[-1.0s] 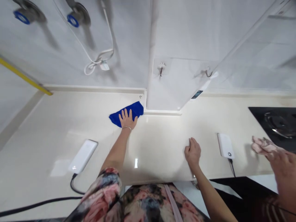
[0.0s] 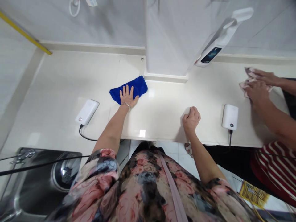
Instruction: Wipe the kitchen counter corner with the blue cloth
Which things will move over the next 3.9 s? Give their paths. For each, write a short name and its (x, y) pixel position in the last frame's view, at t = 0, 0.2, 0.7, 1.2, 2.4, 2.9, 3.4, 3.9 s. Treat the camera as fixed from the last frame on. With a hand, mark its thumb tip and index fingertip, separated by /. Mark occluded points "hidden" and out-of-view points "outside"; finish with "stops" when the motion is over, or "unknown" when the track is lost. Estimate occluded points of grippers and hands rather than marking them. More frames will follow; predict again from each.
blue cloth: (129, 90) (130, 92) (128, 90) (117, 77) (75, 64) (90, 63) (118, 65) (127, 84)
left hand: (138, 96)/(131, 87) (139, 98)/(132, 89) (136, 84)/(126, 83) (129, 77)/(123, 70) (86, 56)/(75, 56) (104, 59)/(92, 55) (129, 67)/(122, 58) (132, 84)/(135, 78)

